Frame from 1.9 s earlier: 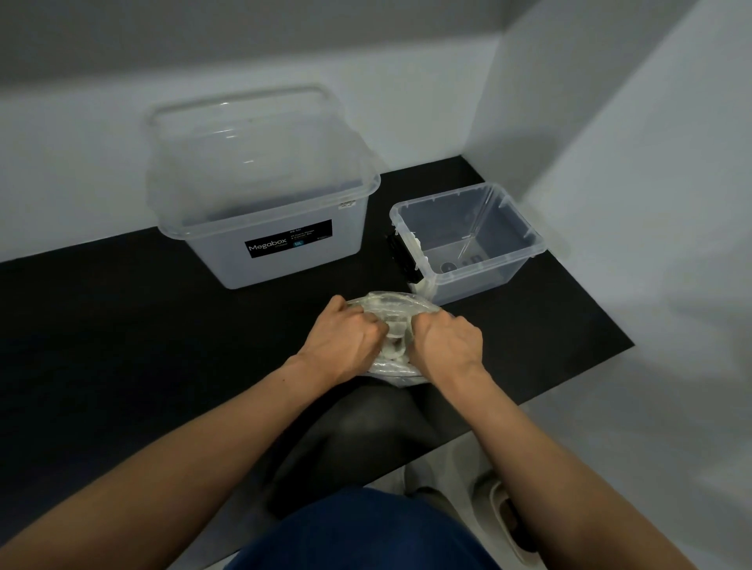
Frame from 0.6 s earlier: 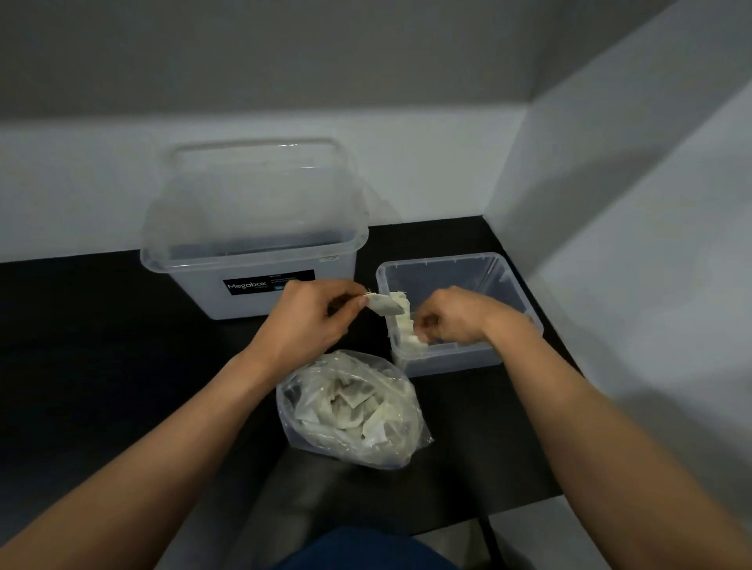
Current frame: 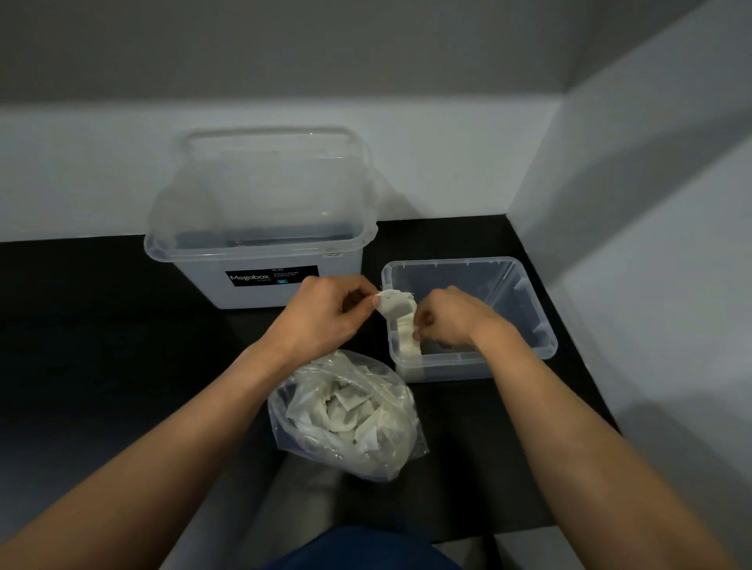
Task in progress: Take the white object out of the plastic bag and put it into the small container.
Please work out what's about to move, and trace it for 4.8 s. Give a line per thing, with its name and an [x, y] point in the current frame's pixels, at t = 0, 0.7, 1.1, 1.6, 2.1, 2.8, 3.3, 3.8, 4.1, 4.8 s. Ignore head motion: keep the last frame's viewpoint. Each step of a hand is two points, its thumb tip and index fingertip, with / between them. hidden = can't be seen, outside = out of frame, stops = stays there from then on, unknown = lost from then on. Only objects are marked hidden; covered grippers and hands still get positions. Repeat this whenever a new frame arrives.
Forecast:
white tea bag sachet: [396, 304] [435, 296] [433, 310] stops
white tea bag sachet: hidden hidden hidden hidden hidden hidden hidden hidden [350, 409] [403, 364]
left hand: [376, 297]/[380, 297] [416, 350]/[403, 283] [419, 357]/[401, 284] [419, 357]/[399, 284] [346, 343]/[344, 320] [293, 403]/[305, 358] [302, 399]/[328, 375] [333, 419]/[333, 406] [335, 417]/[341, 407] [334, 376]/[340, 369]
right hand: [417, 333]/[416, 328] [445, 295]/[442, 290] [443, 306]/[440, 306] [441, 302]/[448, 311] [415, 334]/[411, 317] [345, 402]/[353, 375] [354, 436]/[351, 444] [353, 411]/[366, 409] [363, 406]/[363, 409] [421, 364]/[422, 355]

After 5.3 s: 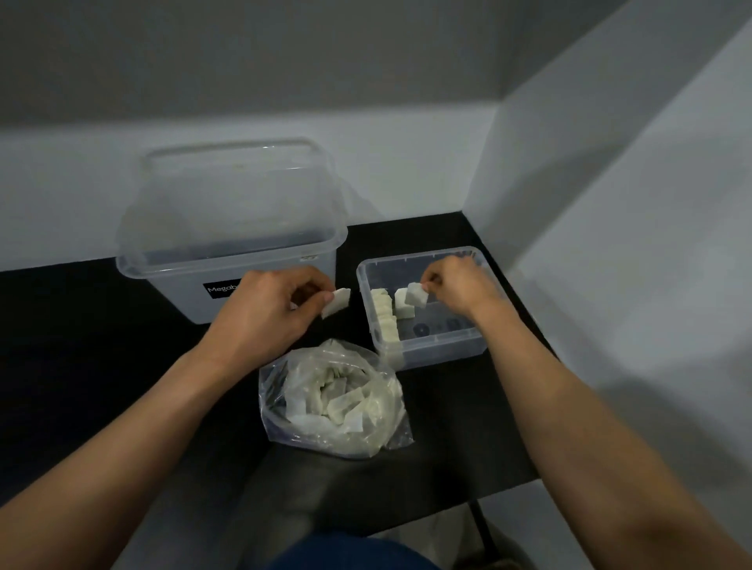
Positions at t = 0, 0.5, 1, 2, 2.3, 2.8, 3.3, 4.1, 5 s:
white tea bag sachet: [416, 295] [406, 313] hidden hidden hidden hidden hidden hidden hidden
white tea bag sachet: [336, 302] [364, 296] [416, 317] [412, 318] stops
left hand: [328, 294]/[333, 286] [361, 277]/[367, 270] [418, 299]/[417, 301] [408, 287]/[405, 284] [358, 291]/[358, 286] [298, 422]/[307, 415] [301, 416]/[305, 401] [341, 395]/[340, 396] [312, 379]/[331, 372]
right hand: [427, 284]/[422, 288] [411, 297]/[411, 296] [484, 266]/[487, 257] [487, 268]/[488, 252] [477, 271]/[491, 249] [329, 427]/[326, 428] [361, 425]/[369, 401] [383, 420]/[382, 402] [360, 411]/[360, 410]

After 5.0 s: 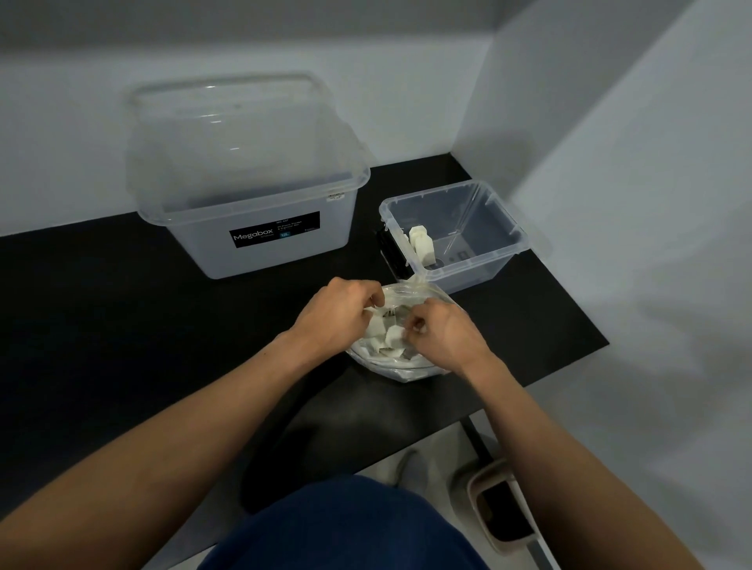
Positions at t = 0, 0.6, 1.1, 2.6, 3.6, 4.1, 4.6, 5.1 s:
white tea bag sachet: hidden hidden [408, 327] [443, 258] hidden hidden hidden hidden
white tea bag sachet: [375, 321] [363, 313] [365, 289] [452, 247] [435, 260] stops
left hand: [365, 308]/[380, 300] [356, 304]/[369, 286] [367, 282]/[371, 278] [446, 233]/[448, 235] [402, 236]/[393, 228] [365, 342]/[364, 345] [384, 336]/[378, 344] [383, 306]/[383, 305]
right hand: [408, 333]/[408, 333] [385, 338]/[379, 328] [416, 319]/[403, 308] [504, 214]/[502, 204] [493, 217]/[493, 197] [427, 334]/[424, 343] [415, 333]/[419, 333] [422, 324]/[412, 312]

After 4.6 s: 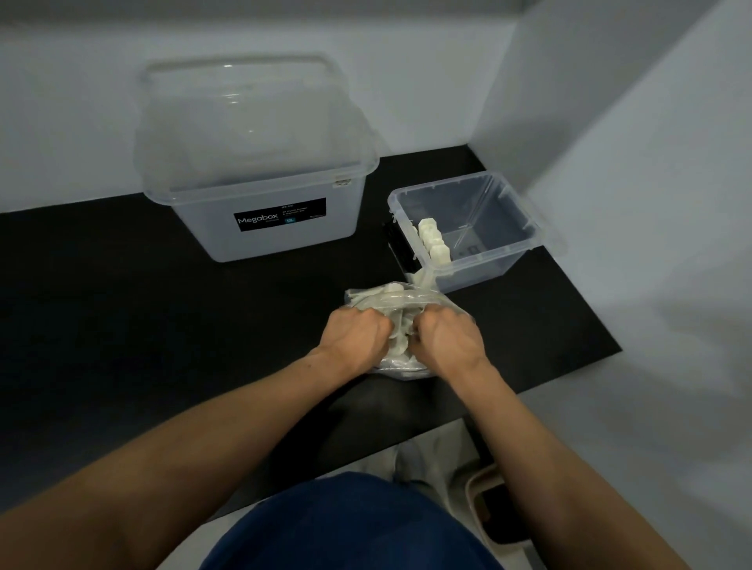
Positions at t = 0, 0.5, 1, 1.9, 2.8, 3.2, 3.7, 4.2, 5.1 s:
white tea bag sachet: hidden [386, 304] [396, 296] [423, 216] [452, 262] [447, 263] stops
left hand: [384, 330]/[378, 337] [384, 299]/[384, 297] [389, 292]/[392, 288] [415, 205]/[418, 200] [450, 249]/[449, 248] [447, 249]/[444, 244] [380, 285]/[363, 282] [373, 346]/[364, 303] [380, 341]/[379, 334]
right hand: [416, 328]/[421, 329] [423, 319]/[414, 307] [422, 317]/[415, 315] [449, 254]/[444, 254] [523, 216]/[519, 204] [519, 214]/[518, 201] [446, 280]/[441, 268] [400, 341]/[408, 340] [443, 321]/[435, 318]

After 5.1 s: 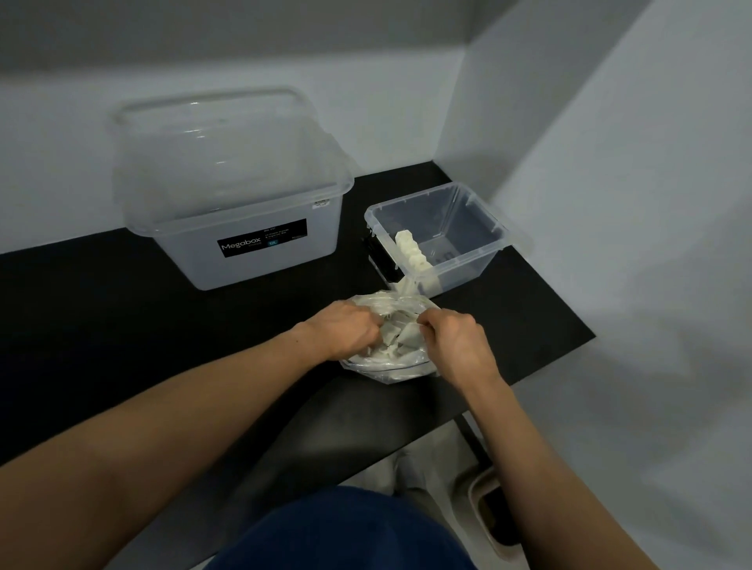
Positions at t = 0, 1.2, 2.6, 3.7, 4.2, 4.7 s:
white tea bag sachet: [410, 335] [443, 219] hidden hidden hidden hidden
white tea bag sachet: hidden [392, 214] [420, 227] [424, 241] stops
left hand: [371, 351]/[369, 345] [394, 199]/[389, 194] [424, 213]/[419, 204] [420, 255]/[378, 202] [372, 360]/[387, 348] [374, 356]/[365, 335]
right hand: [429, 324]/[422, 323] [453, 204]/[444, 210] [431, 209]/[422, 211] [433, 213]/[433, 210] [398, 346]/[389, 347] [379, 346]/[392, 330]

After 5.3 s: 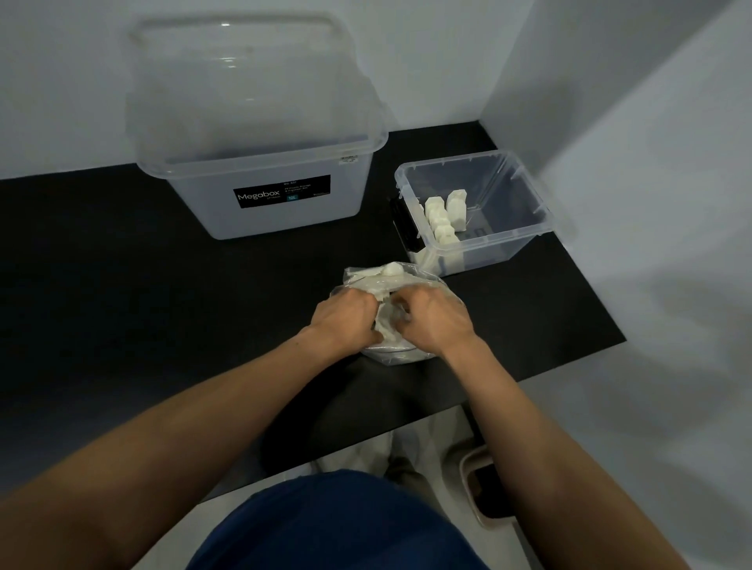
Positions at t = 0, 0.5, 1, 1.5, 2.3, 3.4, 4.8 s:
white tea bag sachet: hidden [404, 315] [439, 315] [481, 247] [465, 222] hidden hidden
white tea bag sachet: hidden hidden hidden [413, 249] [467, 174] [466, 226] [466, 223]
left hand: [376, 333]/[367, 326] [371, 318]/[378, 314] [393, 321]/[388, 328] [406, 240]/[409, 237] [464, 155]/[461, 153] [458, 208]/[453, 211] [380, 314]/[380, 302]
right hand: [394, 313]/[396, 306] [411, 306]/[401, 292] [451, 317]/[450, 314] [500, 245]/[498, 234] [479, 204]/[471, 205] [531, 184]/[531, 166] [431, 313]/[433, 312]

